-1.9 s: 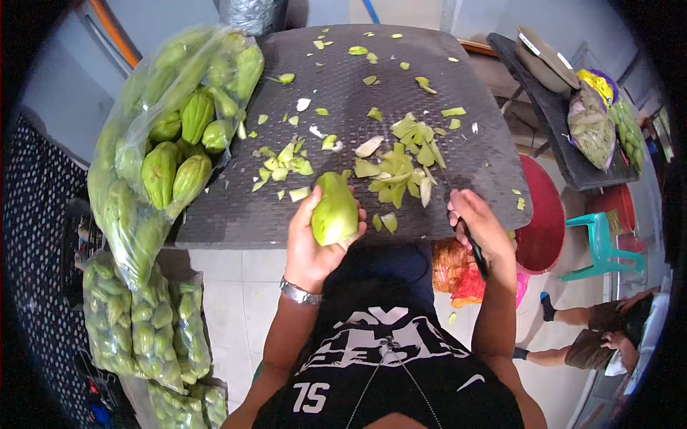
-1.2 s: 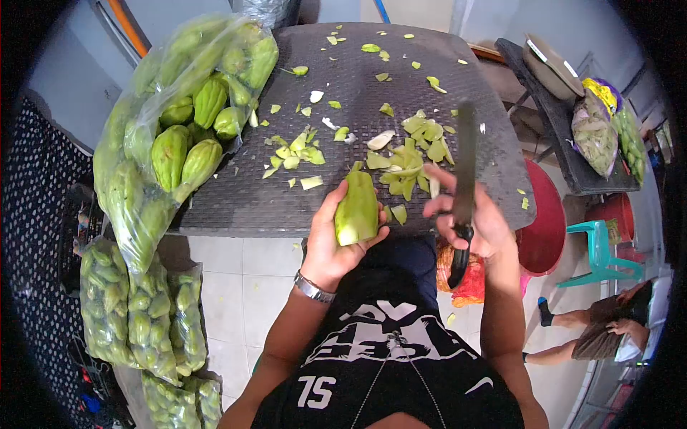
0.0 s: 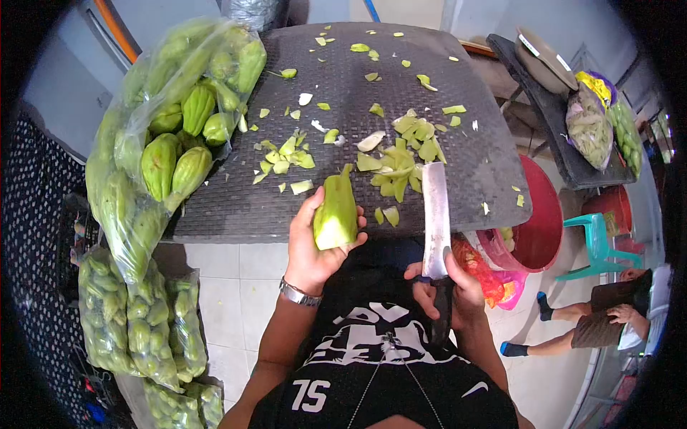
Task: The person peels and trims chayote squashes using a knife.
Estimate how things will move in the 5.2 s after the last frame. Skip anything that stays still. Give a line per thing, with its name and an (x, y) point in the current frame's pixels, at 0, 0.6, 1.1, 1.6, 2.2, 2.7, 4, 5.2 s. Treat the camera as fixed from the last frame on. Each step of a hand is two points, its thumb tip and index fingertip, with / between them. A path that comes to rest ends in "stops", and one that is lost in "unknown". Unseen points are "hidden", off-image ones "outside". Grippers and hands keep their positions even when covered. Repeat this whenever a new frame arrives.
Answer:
partly peeled chayote: (335, 211) (344, 205) (342, 204) (343, 203) (344, 205) (345, 205) (355, 211) (342, 203)
black-handled kitchen knife: (437, 255) (402, 205) (412, 196) (392, 234) (403, 205) (403, 200) (362, 233) (377, 216)
left hand: (314, 189)/(347, 193) (325, 191)/(347, 176) (325, 194)/(348, 174) (314, 187)/(344, 176) (325, 191)/(349, 180) (322, 184)/(352, 176) (329, 193)/(350, 186) (316, 182)/(339, 177)
right hand: (452, 249)/(422, 251) (415, 241)/(415, 202) (420, 227)/(422, 190) (401, 258)/(398, 214) (405, 241)/(414, 196) (407, 242)/(409, 196) (383, 258)/(372, 218) (391, 245)/(384, 205)

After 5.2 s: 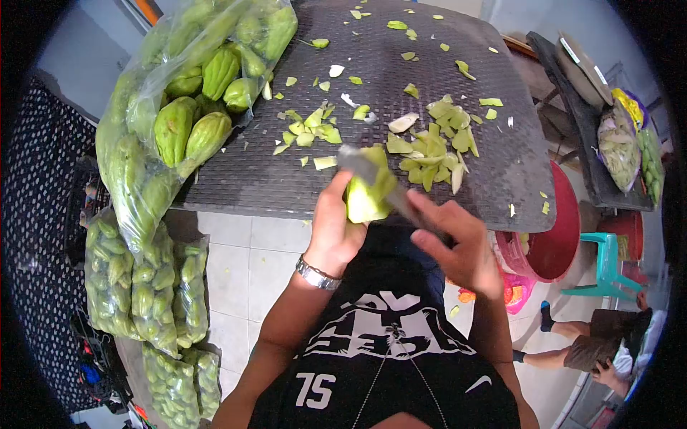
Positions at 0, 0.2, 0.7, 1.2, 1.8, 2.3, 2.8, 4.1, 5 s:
partly peeled chayote: (368, 186) (377, 184) (379, 186) (386, 185) (383, 195) (383, 193) (384, 188) (382, 181) (369, 173)
black-handled kitchen knife: (406, 205) (381, 225) (387, 225) (403, 216) (402, 217) (397, 211) (390, 219) (379, 222) (444, 168)
left hand: (342, 160)/(367, 157) (348, 162)/(375, 160) (351, 167)/(375, 162) (361, 161)/(383, 159) (360, 174)/(382, 172) (357, 161)/(377, 160) (351, 171)/(375, 162) (358, 161)/(388, 164) (341, 144)/(376, 145)
right hand: (416, 238)/(415, 194) (399, 258)/(392, 215) (405, 253)/(396, 213) (415, 246)/(413, 206) (416, 239)/(418, 200) (409, 240)/(411, 198) (405, 251)/(406, 207) (398, 253)/(397, 214) (452, 205)/(456, 176)

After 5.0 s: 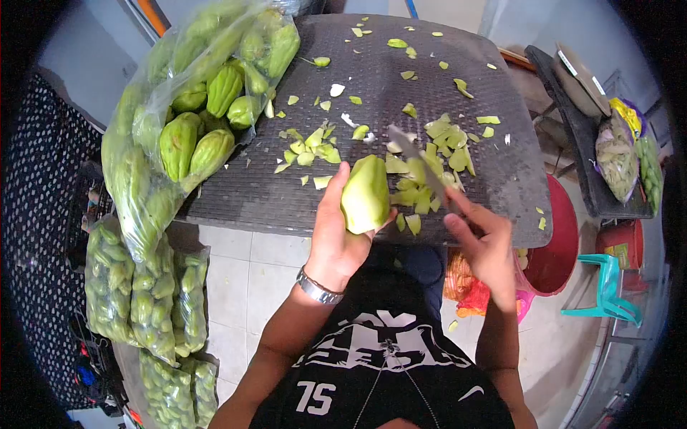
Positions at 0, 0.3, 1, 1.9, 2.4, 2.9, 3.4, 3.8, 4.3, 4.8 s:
partly peeled chayote: (366, 194) (374, 192) (376, 202) (372, 203) (377, 200) (379, 202) (381, 199) (380, 210) (376, 198) (375, 204)
black-handled kitchen knife: (439, 189) (378, 232) (393, 217) (419, 205) (378, 238) (445, 205) (384, 236) (406, 217) (387, 225) (438, 184)
left hand: (340, 166)/(373, 167) (346, 175)/(378, 171) (346, 181)/(366, 171) (347, 174)/(378, 171) (358, 173)/(384, 182) (357, 172)/(387, 173) (354, 176)/(385, 175) (358, 176)/(389, 179) (345, 177)/(365, 166) (352, 176)/(376, 179)
right hand: (446, 225)/(450, 197) (398, 264)/(398, 224) (410, 245)/(413, 207) (428, 233)/(430, 197) (396, 268)/(396, 228) (444, 215)/(441, 195) (402, 266)/(403, 225) (425, 235)/(430, 199) (405, 251)/(408, 210) (444, 217)/(447, 190)

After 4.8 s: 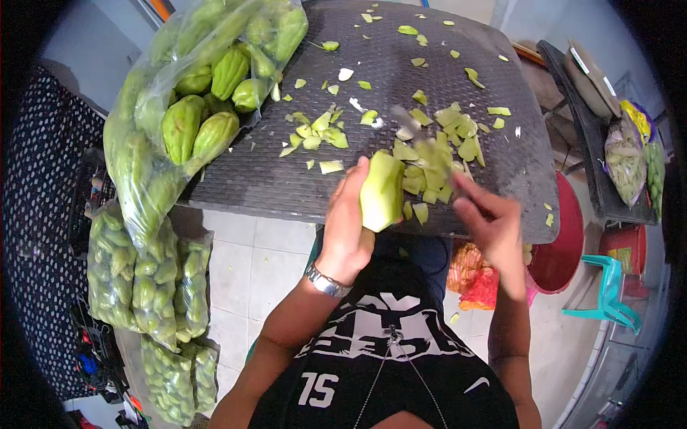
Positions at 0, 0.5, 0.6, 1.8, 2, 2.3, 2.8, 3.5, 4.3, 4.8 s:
black-handled kitchen knife: (448, 173) (453, 171) (460, 183) (400, 216) (399, 218) (440, 184) (437, 193) (414, 208) (454, 169) (453, 176)
left hand: (360, 161)/(384, 164) (352, 166)/(385, 172) (359, 159)/(390, 166) (368, 162)/(395, 161) (370, 166)/(395, 164) (375, 165)/(400, 171) (362, 158)/(389, 166) (369, 164)/(396, 167) (367, 162)/(394, 170) (367, 165)/(395, 173)
right hand: (453, 207)/(457, 179) (464, 194)/(470, 164) (459, 204)/(459, 183) (419, 244)/(426, 205) (421, 245)/(425, 203) (454, 206)/(460, 176) (444, 214)/(427, 223) (437, 224)/(438, 188) (463, 197)/(467, 168) (465, 202)/(471, 167)

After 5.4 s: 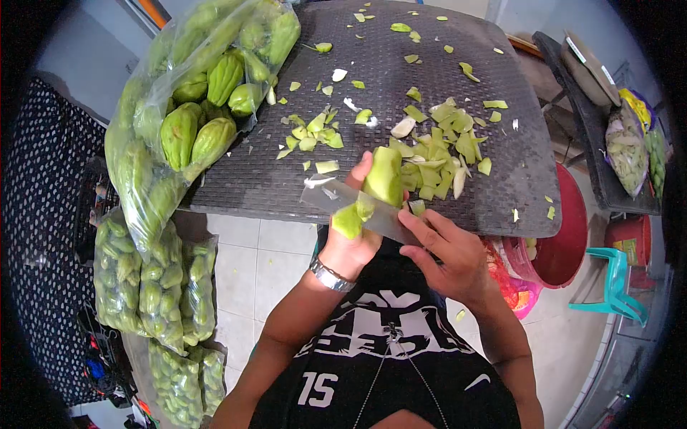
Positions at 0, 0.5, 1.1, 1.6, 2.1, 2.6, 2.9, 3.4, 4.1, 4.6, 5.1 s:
partly peeled chayote: (383, 184) (388, 190) (387, 191) (379, 186) (384, 182) (386, 184) (385, 188) (383, 180) (385, 191) (391, 198) (393, 187)
black-handled kitchen knife: (385, 219) (399, 210) (396, 210) (462, 190) (384, 222) (385, 225) (392, 220) (395, 204) (450, 160) (439, 174) (389, 215)
left hand: (358, 158)/(388, 163) (364, 158)/(391, 163) (360, 164)/(386, 157) (354, 155)/(390, 159) (365, 158)/(393, 165) (366, 152)/(393, 163) (359, 161)/(386, 164) (351, 161)/(374, 154) (362, 157)/(397, 163) (367, 165)/(404, 172) (368, 159)/(402, 163)
right hand: (405, 253)/(404, 212) (421, 231)/(420, 195) (416, 240)/(414, 203) (476, 179)/(454, 200) (411, 251)/(406, 212) (412, 253)/(406, 216) (416, 243)/(410, 208) (416, 237)/(417, 197) (461, 192)/(460, 168) (454, 199)/(455, 170) (416, 241)/(412, 204)

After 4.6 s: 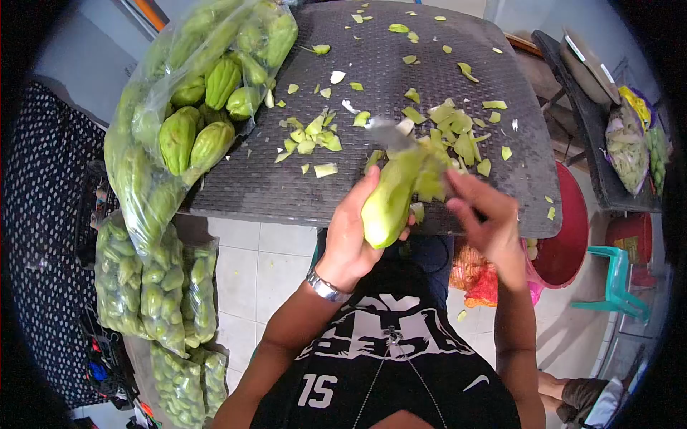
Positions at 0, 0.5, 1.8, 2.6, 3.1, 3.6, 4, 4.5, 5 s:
partly peeled chayote: (390, 202) (391, 190) (375, 182) (383, 192) (384, 188) (383, 188) (386, 201) (383, 186) (385, 194)
black-handled kitchen knife: (438, 177) (387, 219) (407, 203) (447, 173) (386, 229) (406, 199) (432, 179) (386, 225) (395, 215)
left hand: (364, 168)/(402, 175) (366, 163)/(400, 166) (355, 155)/(381, 158) (362, 160)/(391, 160) (359, 158)/(386, 155) (348, 160)/(379, 158) (364, 165)/(401, 170) (358, 159)/(390, 164) (362, 164)/(390, 165)
right hand: (453, 201)/(454, 172) (415, 245)/(410, 208) (422, 235)/(425, 197) (452, 208)/(453, 178) (412, 254)/(408, 218) (424, 230)/(427, 195) (445, 203)/(449, 171) (409, 253)/(407, 218) (417, 243)/(416, 207)

